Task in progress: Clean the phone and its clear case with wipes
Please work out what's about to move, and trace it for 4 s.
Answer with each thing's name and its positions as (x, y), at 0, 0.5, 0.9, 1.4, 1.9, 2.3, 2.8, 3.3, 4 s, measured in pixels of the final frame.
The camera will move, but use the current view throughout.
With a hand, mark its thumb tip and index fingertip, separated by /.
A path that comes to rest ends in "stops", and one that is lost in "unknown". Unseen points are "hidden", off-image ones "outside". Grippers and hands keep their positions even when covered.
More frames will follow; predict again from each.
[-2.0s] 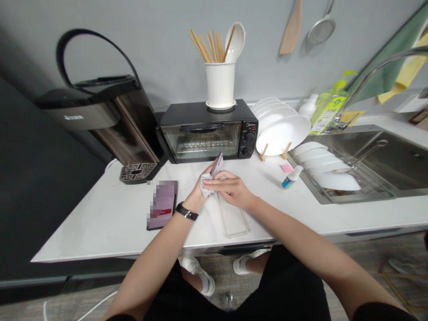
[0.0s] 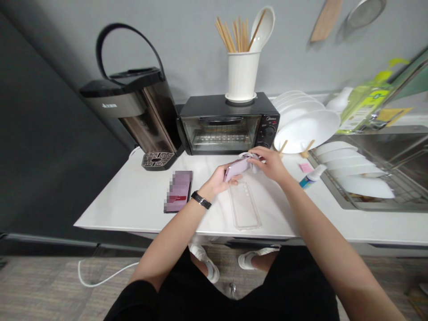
lilac smartphone: (237, 168) (241, 156) (233, 159) (236, 164) (236, 171) (238, 164) (235, 171) (239, 164) (235, 162)
white cleaning wipe: (250, 158) (255, 157) (260, 146) (230, 173) (242, 164) (231, 174) (238, 163) (229, 176) (229, 172)
left hand: (238, 161)/(244, 162) (226, 150)/(249, 162) (240, 159)/(242, 151) (240, 170)/(243, 160) (240, 169)/(246, 162) (240, 174)/(244, 161) (237, 170)/(242, 164) (240, 174)/(244, 163) (236, 173)/(240, 160)
right hand: (246, 161)/(244, 156) (251, 152)/(247, 153) (259, 146)/(255, 146) (234, 179)/(226, 170) (244, 167)/(235, 159) (234, 181)/(224, 177) (243, 168)/(234, 160) (235, 181)/(225, 175) (235, 177)/(225, 171)

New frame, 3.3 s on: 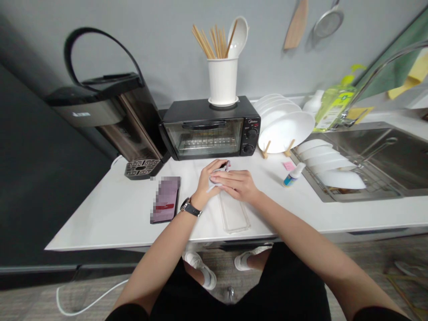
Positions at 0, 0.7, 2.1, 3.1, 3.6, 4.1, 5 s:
lilac smartphone: (225, 168) (221, 165) (222, 177) (221, 178) (222, 168) (219, 176) (218, 176)
white cleaning wipe: (215, 180) (214, 177) (220, 168) (219, 168) (210, 181) (216, 168) (221, 167)
left hand: (227, 177)/(230, 166) (223, 176)/(226, 163) (224, 175)/(226, 173) (224, 176)/(225, 176) (226, 173)/(227, 164) (224, 176)/(224, 175) (223, 176)/(223, 177)
right hand: (221, 185)/(210, 180) (221, 181)/(210, 176) (228, 171)/(217, 164) (229, 172)/(217, 166) (220, 186)/(207, 180) (226, 173)/(215, 164) (228, 172)/(219, 163)

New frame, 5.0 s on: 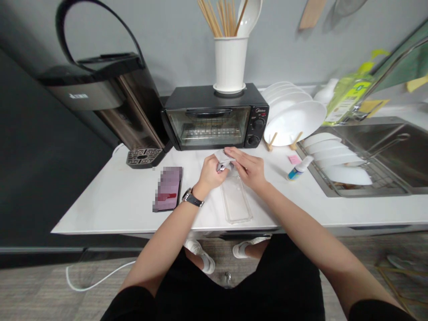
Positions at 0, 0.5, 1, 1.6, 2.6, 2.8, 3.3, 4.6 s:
lilac smartphone: (221, 167) (226, 163) (227, 160) (222, 167) (221, 167) (225, 157) (225, 162) (222, 164)
white cleaning wipe: (225, 157) (218, 166) (216, 167) (225, 157) (223, 157) (215, 170) (221, 163) (227, 155)
left hand: (227, 167)/(226, 168) (230, 167)/(230, 162) (229, 167)/(231, 158) (224, 168)/(224, 169) (225, 167)/(227, 164) (228, 165)/(230, 154) (226, 166)/(229, 159) (225, 165)/(225, 166)
right hand: (233, 163)/(223, 153) (230, 168)/(221, 158) (228, 169)/(217, 160) (236, 161)/(225, 150) (233, 163)/(223, 151) (226, 172)/(212, 165) (230, 166)/(218, 156) (236, 160)/(226, 148)

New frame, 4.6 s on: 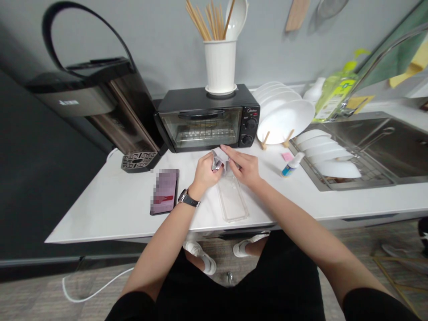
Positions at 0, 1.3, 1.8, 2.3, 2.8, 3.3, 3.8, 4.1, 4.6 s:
white cleaning wipe: (221, 155) (222, 158) (215, 171) (216, 172) (219, 165) (221, 160) (217, 167) (223, 157) (219, 165)
left hand: (220, 165)/(220, 167) (222, 166)/(222, 167) (224, 164)/(228, 157) (223, 167)/(228, 158) stops
right hand: (230, 160)/(220, 148) (232, 161)/(219, 151) (223, 171)/(209, 168) (226, 169)/(213, 163) (230, 165)/(215, 157) (231, 163)/(217, 153) (227, 165)/(214, 157) (232, 161)/(218, 150) (229, 164)/(214, 157)

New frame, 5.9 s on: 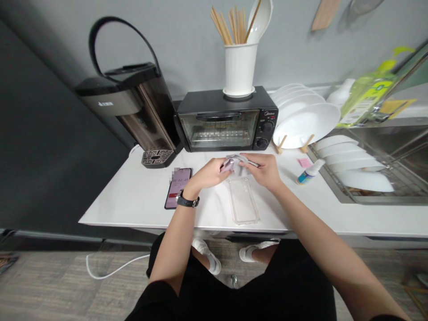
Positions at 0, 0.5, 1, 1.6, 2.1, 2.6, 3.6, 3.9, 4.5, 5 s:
lilac smartphone: (239, 162) (237, 189) (243, 192) (241, 194) (237, 196) (242, 192) (242, 192) (238, 195) (242, 194) (238, 197)
white cleaning wipe: (235, 166) (257, 175) (220, 203) (236, 193) (248, 188) (219, 202) (218, 203) (245, 189) (218, 204) (255, 186)
left hand: (231, 171)/(230, 174) (233, 197)/(232, 194) (232, 204)/(233, 206) (234, 202)/(233, 209) (237, 202)/(239, 198) (229, 202)/(230, 209) (229, 203)/(231, 207) (237, 201)/(237, 200) (230, 204)/(232, 209) (239, 202)/(240, 195)
right hand: (241, 163)/(236, 159) (259, 182)/(259, 189) (240, 210)/(222, 198) (253, 210)/(237, 188) (264, 203)/(250, 180) (238, 216)/(221, 195) (236, 218)/(217, 197) (260, 204)/(247, 182) (235, 218)/(218, 198) (266, 198)/(256, 177)

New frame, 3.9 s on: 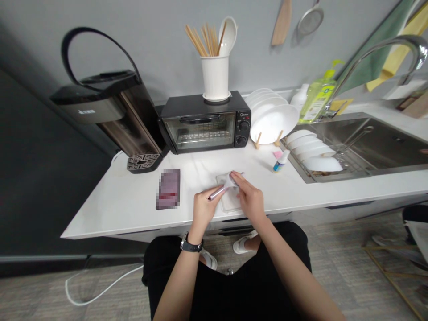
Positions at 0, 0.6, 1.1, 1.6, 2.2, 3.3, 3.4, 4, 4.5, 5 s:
white cleaning wipe: (229, 181) (206, 196) (237, 178) (210, 196) (224, 184) (206, 198) (210, 195) (207, 196) (235, 178) (211, 192)
left hand: (223, 193)/(223, 192) (217, 196)/(219, 200) (224, 193)/(225, 187) (218, 196)/(219, 201) (222, 193)/(222, 198) (217, 196)/(221, 199) (218, 196)/(220, 201) (218, 196)/(219, 201) (225, 192)/(226, 187) (220, 194)/(220, 200)
right hand: (242, 192)/(229, 174) (223, 207)/(206, 190) (248, 187)/(237, 170) (226, 206)/(210, 189) (237, 197)/(224, 178) (222, 209)/(205, 193) (228, 207)/(211, 189) (226, 207)/(210, 188) (247, 188)/(235, 169) (231, 204)/(213, 185)

